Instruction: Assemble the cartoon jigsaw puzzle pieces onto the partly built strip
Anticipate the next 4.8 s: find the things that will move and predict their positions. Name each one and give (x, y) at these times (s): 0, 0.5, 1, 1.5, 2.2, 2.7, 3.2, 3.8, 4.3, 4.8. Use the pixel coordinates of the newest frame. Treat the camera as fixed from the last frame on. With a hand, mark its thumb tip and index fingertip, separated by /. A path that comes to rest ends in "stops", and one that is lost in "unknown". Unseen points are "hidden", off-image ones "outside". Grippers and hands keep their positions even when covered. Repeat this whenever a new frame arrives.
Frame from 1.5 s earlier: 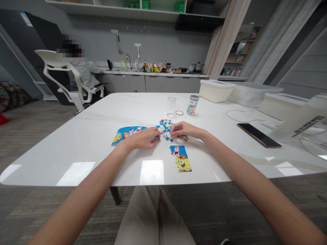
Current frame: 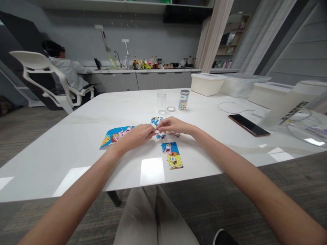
left hand: (155, 135)/(152, 137) (153, 142)/(146, 145) (147, 152)/(149, 150) (148, 154)/(152, 144) (149, 153)/(150, 142) (149, 152)/(149, 141) (150, 151)/(151, 141) (150, 151)/(152, 141) (151, 155)/(153, 146) (151, 157)/(154, 148)
right hand: (158, 130)/(158, 132) (172, 121)/(173, 123) (174, 124)/(173, 127) (180, 138)/(174, 135) (180, 137)/(175, 137) (180, 133)/(176, 134) (179, 134)/(176, 133) (179, 134)/(177, 134) (179, 136)/(176, 136) (182, 136)/(178, 138)

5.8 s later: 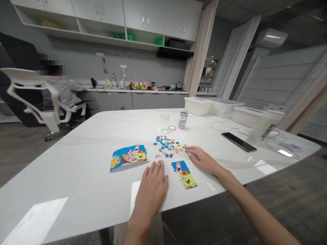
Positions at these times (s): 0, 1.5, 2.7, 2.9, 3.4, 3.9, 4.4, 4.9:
left hand: (164, 176)/(165, 165) (171, 174)/(168, 165) stops
right hand: (190, 156)/(184, 153) (175, 145)/(171, 146) (172, 149)/(169, 150) stops

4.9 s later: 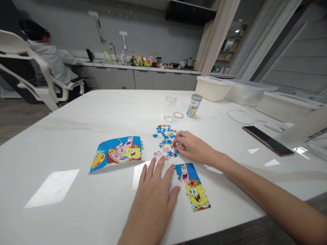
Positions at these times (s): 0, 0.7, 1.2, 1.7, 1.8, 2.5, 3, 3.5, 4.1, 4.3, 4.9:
red, yellow and blue jigsaw piece: hidden (170, 150) (169, 153) (171, 156) (171, 158) (172, 167) (166, 173) (164, 172) (170, 174) (169, 173) (170, 171)
left hand: (175, 184)/(173, 167) (175, 185)/(173, 163) (175, 177)/(175, 156) (174, 176)/(175, 161) (174, 175)/(176, 163) (169, 175)/(174, 177) (159, 175)/(163, 173) (157, 174)/(162, 174) (166, 178)/(168, 180) (165, 176)/(167, 178) (167, 173)/(170, 172)
right hand: (176, 147)/(174, 147) (171, 153)/(174, 153) (168, 155)/(172, 156) (169, 155)/(173, 154) (170, 155)/(173, 155) (168, 161)/(170, 159) (170, 153)/(172, 153) (173, 138)/(175, 138) (179, 137)/(177, 138) (179, 140)/(175, 139) (180, 142)/(176, 140)

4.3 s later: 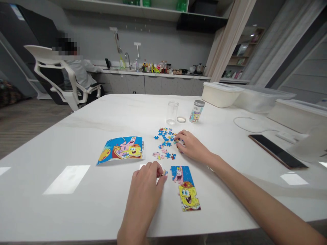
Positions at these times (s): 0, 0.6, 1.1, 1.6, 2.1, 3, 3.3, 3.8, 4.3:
red, yellow and blue jigsaw piece: (166, 173) (166, 171) (165, 173) (165, 176) (168, 179) (168, 176) stops
left hand: (161, 175)/(162, 177) (163, 173)/(166, 172) (160, 176)/(164, 177) (157, 177)/(166, 177) (158, 181)/(169, 180) (161, 178)/(163, 192) (159, 179)/(156, 194) (155, 183)/(148, 197) (159, 181)/(158, 180)
right hand: (179, 143)/(175, 142) (180, 145)/(176, 143) (182, 146)/(176, 144) (181, 147)/(175, 145) (179, 150)/(174, 150) (175, 146)/(171, 146) (175, 146)/(171, 146) (175, 147)/(172, 148) (172, 148)/(172, 149)

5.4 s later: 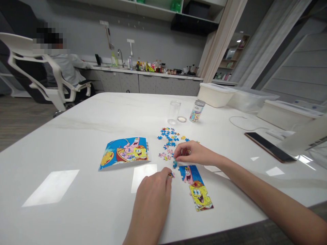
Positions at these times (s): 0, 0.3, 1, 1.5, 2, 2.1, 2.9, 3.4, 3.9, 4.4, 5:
blue and green jigsaw piece: (175, 163) (176, 164) (174, 166) (173, 168) (172, 169) (172, 169) (171, 155) (171, 156) (173, 154) (174, 155) (174, 157)
left hand: (166, 177)/(172, 176) (166, 178)/(169, 178) (167, 178)/(169, 176) (167, 178)/(168, 175) (167, 178)/(169, 175) (166, 178)/(169, 175) (166, 161)/(163, 164) (171, 158)/(164, 152) (168, 157)/(171, 149) (168, 158)/(168, 153) (169, 159)/(168, 154)
right hand: (176, 160)/(176, 160) (177, 160)/(176, 161) (175, 168)/(173, 168) (176, 168)/(173, 165) (175, 170)/(172, 169) (175, 170)/(172, 169) (171, 160)/(170, 154) (172, 161)/(173, 154) (173, 159)/(173, 152) (174, 155)/(173, 152) (174, 156)/(172, 152)

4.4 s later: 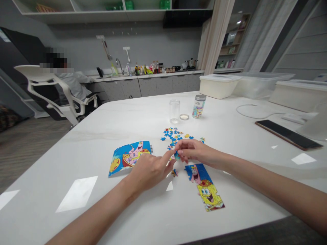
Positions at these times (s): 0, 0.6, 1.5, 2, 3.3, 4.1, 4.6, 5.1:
blue and green jigsaw piece: (177, 156) (178, 157) (177, 157) (177, 157) (178, 161) (181, 163) (179, 164) (177, 163)
left hand: (171, 159)/(172, 154) (172, 160)/(171, 155) (170, 160)/(169, 160) (172, 160)/(170, 158) (179, 167)/(169, 162) (177, 166)/(171, 162) (173, 166)/(169, 167) (175, 175)/(166, 174)
right hand: (176, 155)/(176, 153) (177, 156)/(175, 153) (178, 157)/(178, 153) (178, 158)/(178, 154) (177, 162)/(178, 157) (182, 164)/(179, 158) (182, 160)/(180, 156) (181, 166)/(182, 164)

